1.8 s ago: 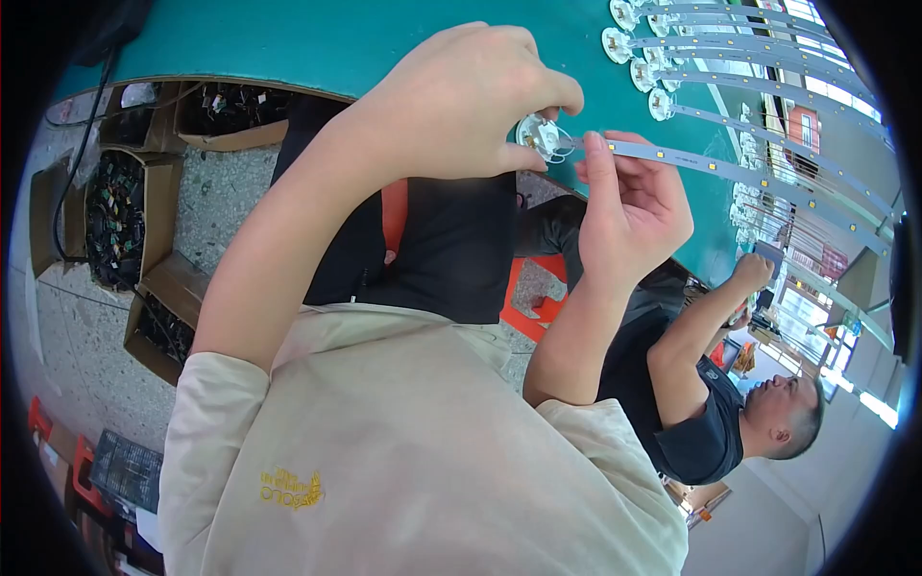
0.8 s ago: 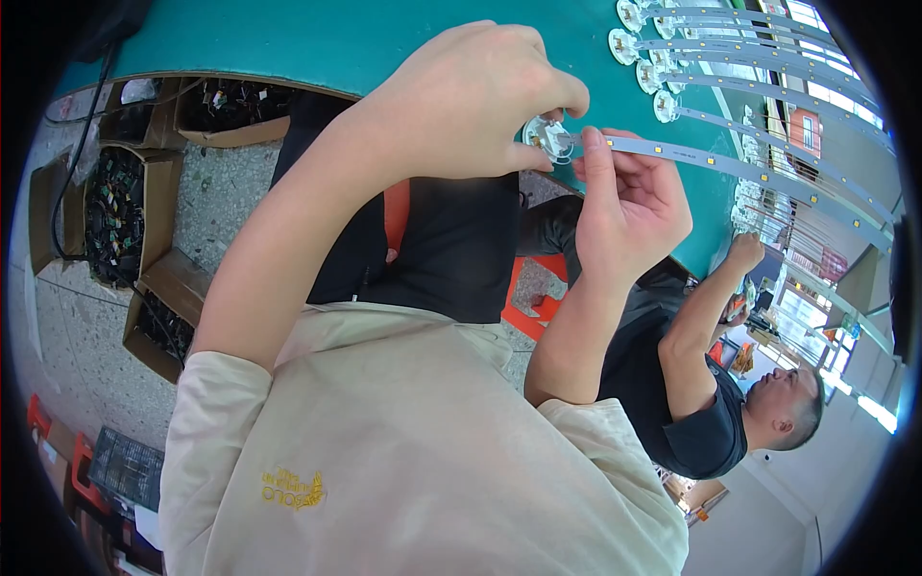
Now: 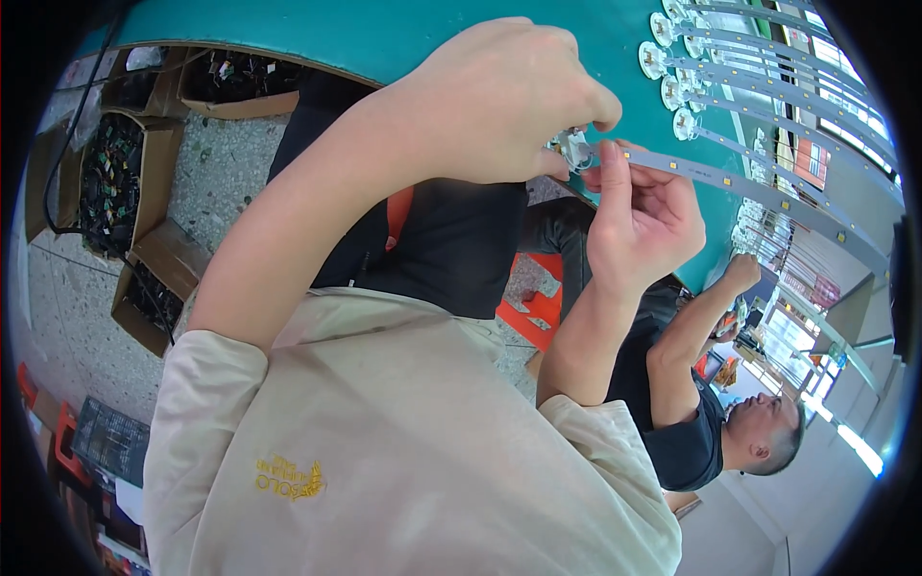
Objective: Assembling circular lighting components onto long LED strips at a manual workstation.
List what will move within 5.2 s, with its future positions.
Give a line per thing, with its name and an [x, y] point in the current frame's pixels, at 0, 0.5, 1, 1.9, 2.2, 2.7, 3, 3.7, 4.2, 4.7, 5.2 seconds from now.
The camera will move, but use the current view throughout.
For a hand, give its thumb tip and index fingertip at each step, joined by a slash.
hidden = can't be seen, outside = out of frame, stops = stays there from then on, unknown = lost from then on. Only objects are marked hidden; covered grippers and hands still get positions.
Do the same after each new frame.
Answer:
LED strip with round white base: [723, 180] [726, 177] [727, 174] [736, 196] [735, 201] [734, 195] [751, 213] [774, 242] [766, 149] [779, 183] [777, 165]
left hand: [571, 153]/[577, 128] [583, 152]/[578, 127] [575, 154]/[573, 130] [549, 157]/[576, 118] [546, 157]/[577, 119] [550, 169]/[585, 123] [560, 188]/[610, 109] [545, 178]/[577, 116] [533, 175]/[566, 113] [545, 187]/[578, 122] [534, 171]/[566, 117]
right hand: [604, 146]/[614, 145] [600, 144]/[614, 144] [601, 140]/[611, 136] [595, 141]/[605, 139] [596, 143]/[606, 141] [615, 142]/[626, 141] [688, 179]/[690, 176] [710, 183]/[710, 182] [695, 123]/[698, 128] [695, 166]/[717, 167] [662, 130]/[679, 134]

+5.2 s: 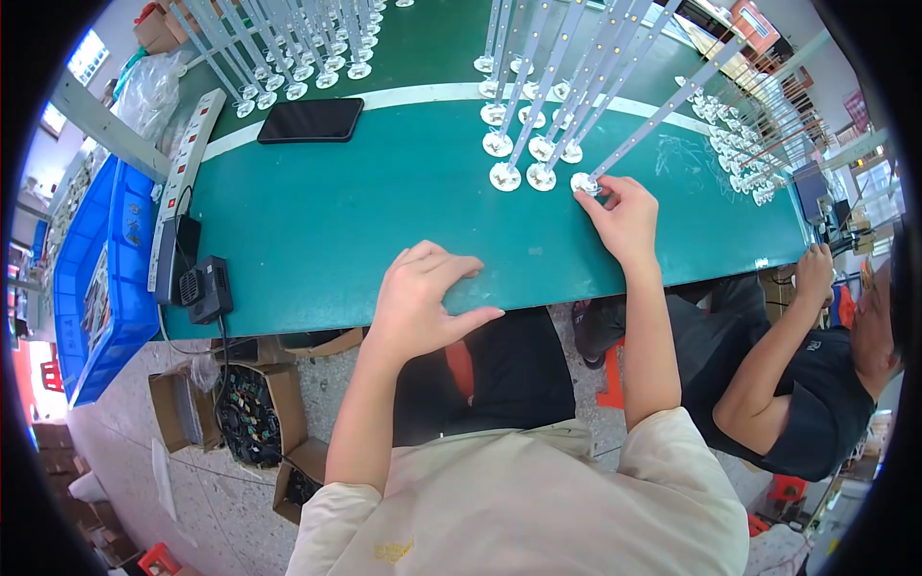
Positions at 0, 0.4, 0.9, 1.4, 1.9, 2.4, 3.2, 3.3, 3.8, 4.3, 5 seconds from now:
left hand: [488, 313]/[477, 271] [484, 307]/[473, 268] [495, 295]/[478, 261] [443, 290]/[419, 280] [100, 357]/[96, 362] [100, 306]/[98, 294] [107, 290]/[107, 261] [109, 294]/[112, 265] [110, 300]/[113, 286] [112, 307]/[118, 295] [112, 301]/[113, 285]
right hand: [580, 194]/[597, 180] [575, 191]/[594, 176] [603, 205]/[611, 197] [465, 258]/[475, 244] [275, 452]/[271, 447] [326, 435]/[326, 437] [304, 439]/[306, 437] [305, 441]/[307, 438] [303, 442]/[307, 443] stops

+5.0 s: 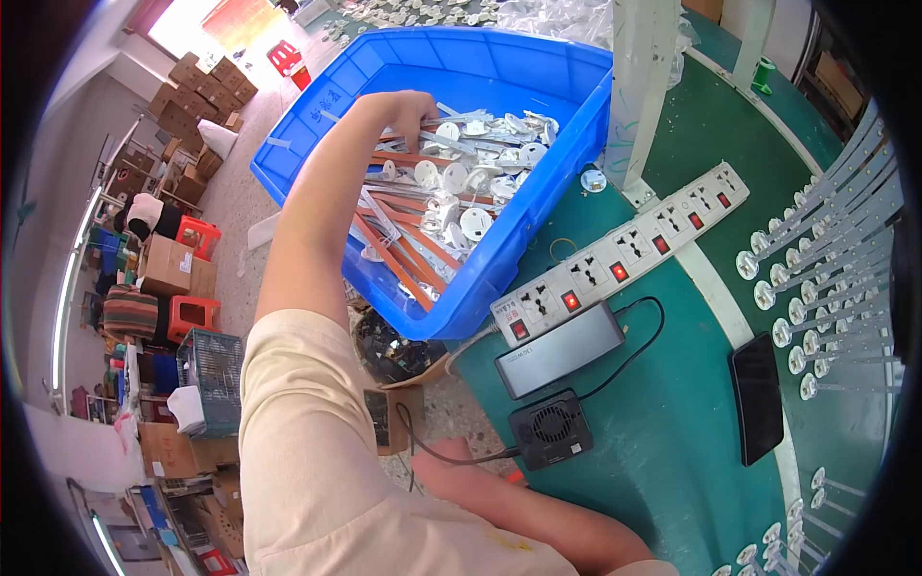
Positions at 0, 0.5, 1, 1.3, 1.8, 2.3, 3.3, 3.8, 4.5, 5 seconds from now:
bundle of LED strips with round bases: [447, 127] [458, 104] [451, 82] [444, 69] [429, 45] [391, 5] outside [776, 554] [719, 440] [718, 438]
left hand: [410, 156]/[426, 139] [435, 108]/[443, 101] [443, 84]/[452, 69] [438, 66]/[447, 57] [427, 37]/[436, 33] outside unknown
right hand: [435, 471]/[432, 467] [434, 469]/[429, 466] [429, 468]/[429, 468] [428, 465]/[428, 465] [435, 470]/[433, 467] [427, 460]/[428, 455] [429, 555]/[424, 547] outside [617, 554]/[622, 551] [641, 421]/[640, 417]

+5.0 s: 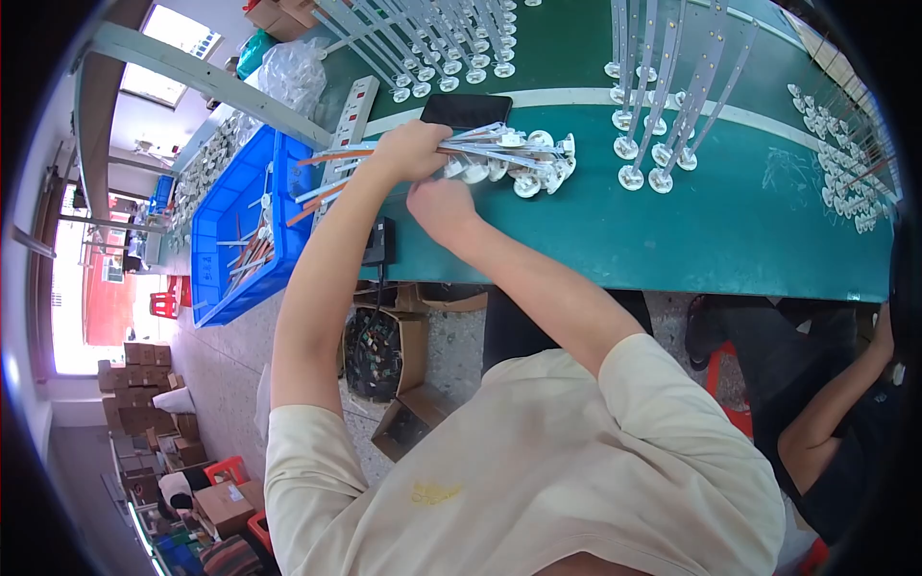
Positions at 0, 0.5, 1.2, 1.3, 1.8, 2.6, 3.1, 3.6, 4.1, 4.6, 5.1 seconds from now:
bundle of LED strips with round bases: [449, 148] [460, 167] [467, 179] [464, 179] [423, 115] [426, 137] [440, 141] [425, 157] [419, 143] [405, 153] [470, 171]
left hand: [445, 155]/[439, 149] [453, 182]/[448, 168] [455, 197]/[458, 178] [456, 195]/[457, 180] [410, 119]/[411, 113] [422, 131]/[438, 125] [431, 142]/[441, 141] [414, 161]/[417, 159] [417, 146]/[412, 147] [407, 151]/[406, 149] [466, 179]/[471, 166]
right hand: [428, 200]/[427, 200] [449, 257]/[449, 255] [571, 268]/[574, 266] [570, 268]/[572, 266] [568, 268]/[571, 266] [569, 268]/[572, 266] [570, 269]/[571, 268] [572, 267]/[573, 266] [571, 267]/[573, 265] [572, 270]/[575, 268] [584, 260]/[588, 255]

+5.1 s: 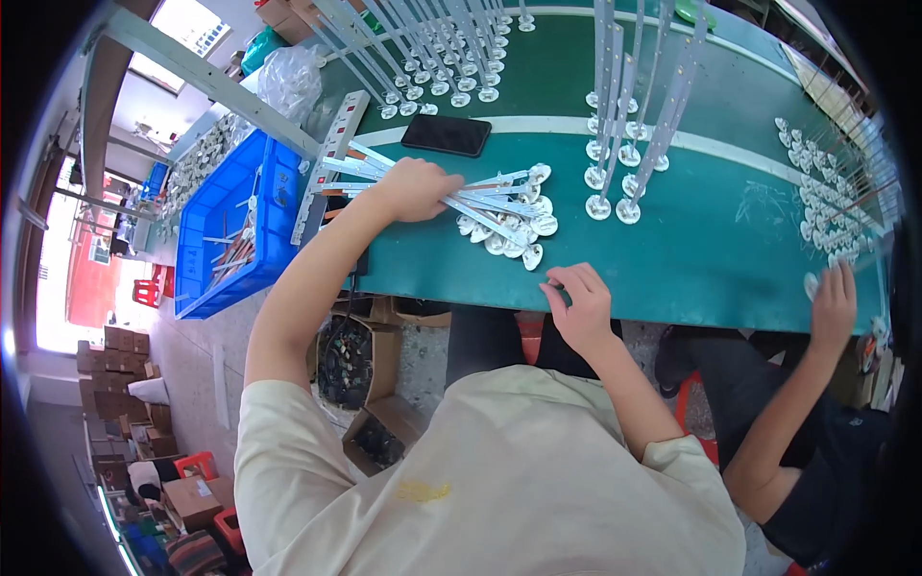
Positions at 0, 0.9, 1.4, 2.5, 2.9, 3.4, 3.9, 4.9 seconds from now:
bundle of LED strips with round bases: [447, 194] [427, 195] stops
LED strip with round white base: hidden [437, 201] [437, 201] [437, 201] [437, 201] [434, 199] [454, 196] [491, 221]
left hand: [442, 202]/[448, 189] [567, 278]/[583, 257] [562, 297]/[586, 278] [496, 291]/[522, 285] [449, 252]/[466, 254] [483, 249]/[483, 248] [531, 248]/[528, 244] [525, 260]/[519, 259]
right hand: [547, 288]/[551, 283] [626, 290]/[611, 269] [616, 316]/[600, 292] [514, 327]/[500, 315] [509, 268]/[506, 258] [505, 243]/[514, 232] [535, 275]/[541, 252] [536, 287]/[533, 270]

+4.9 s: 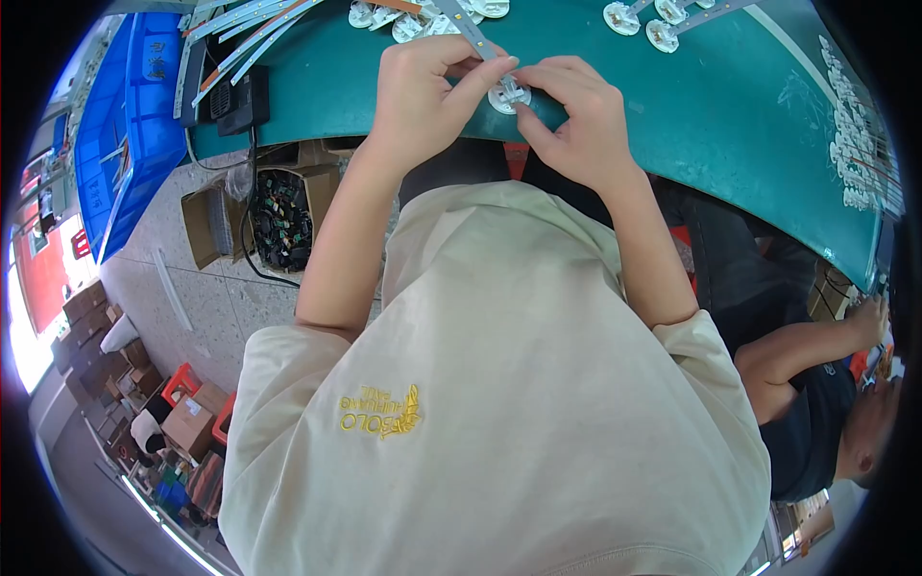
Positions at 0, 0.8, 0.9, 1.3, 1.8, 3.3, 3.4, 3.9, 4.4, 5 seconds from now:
LED strip with round white base: [452, 12] outside outside [731, 67] [728, 70] [719, 59] [713, 54] [718, 60] [716, 87] [717, 66]
left hand: [510, 65]/[498, 65] [542, 90]/[524, 67] [540, 107]/[522, 68] [546, 109]/[545, 70] [569, 126]/[590, 78] [570, 111]/[573, 80] [570, 112]/[573, 78] [580, 113]/[584, 56] [581, 103]/[585, 50] [577, 110]/[583, 53]
right hand: [521, 105]/[519, 81] [533, 91]/[534, 59] [539, 87]/[542, 58] [571, 93]/[581, 80] [595, 86]/[605, 77] [589, 88]/[598, 82] [592, 88]/[601, 81] [598, 84]/[608, 79] stops

